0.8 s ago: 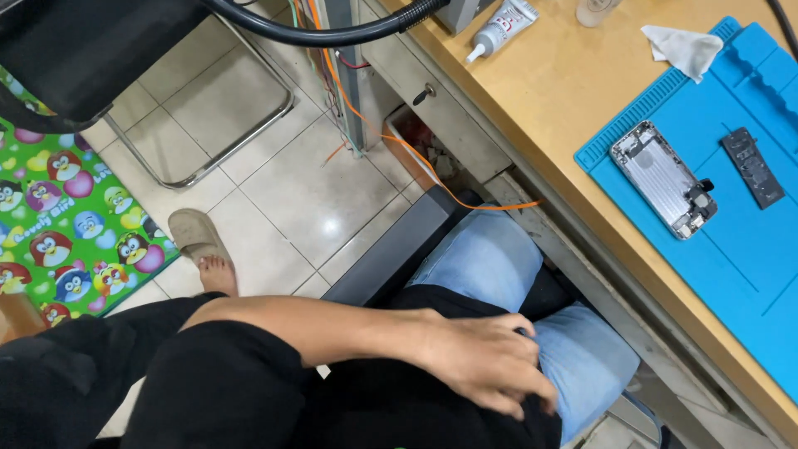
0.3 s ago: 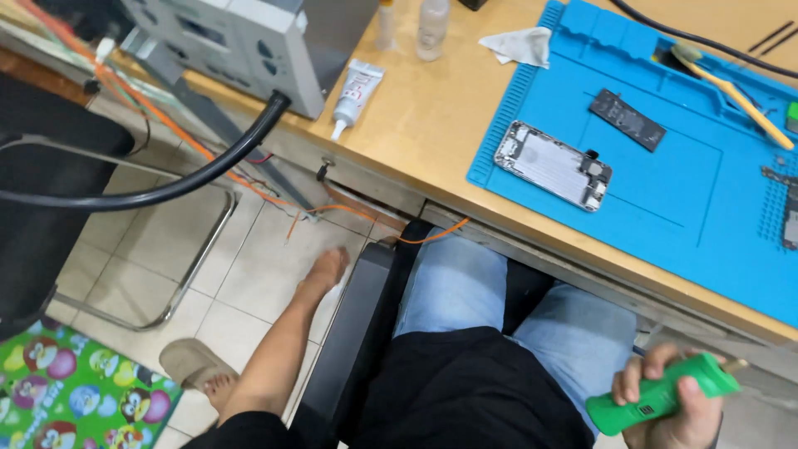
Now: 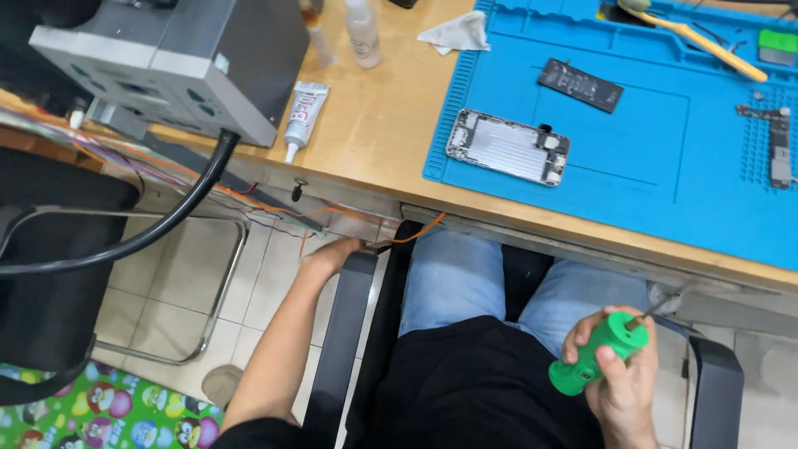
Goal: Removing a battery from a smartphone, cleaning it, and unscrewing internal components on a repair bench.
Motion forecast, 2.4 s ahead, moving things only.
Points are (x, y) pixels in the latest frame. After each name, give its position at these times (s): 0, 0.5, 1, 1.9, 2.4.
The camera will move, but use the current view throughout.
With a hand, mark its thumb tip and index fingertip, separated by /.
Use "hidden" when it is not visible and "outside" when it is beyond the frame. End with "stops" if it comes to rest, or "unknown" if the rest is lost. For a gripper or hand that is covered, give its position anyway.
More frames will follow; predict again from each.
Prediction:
silver phone housing: (507, 147) (507, 147) (532, 114) (609, 4) hidden
black phone battery: (580, 85) (580, 85) (580, 85) (583, 151) (510, 322)
green rotary tool with metal rod: (600, 353) (634, 365) (713, 358) (664, 356) (643, 353)
left hand: (364, 257)/(362, 254) (566, 88)/(574, 66) (516, 139)/(522, 83) (620, 126)/(619, 125) (528, 319)/(536, 275)
right hand: (603, 349)/(609, 317) (657, 351)/(630, 312) (758, 348)/(720, 309) (658, 352)/(649, 310) (608, 365)/(632, 313)

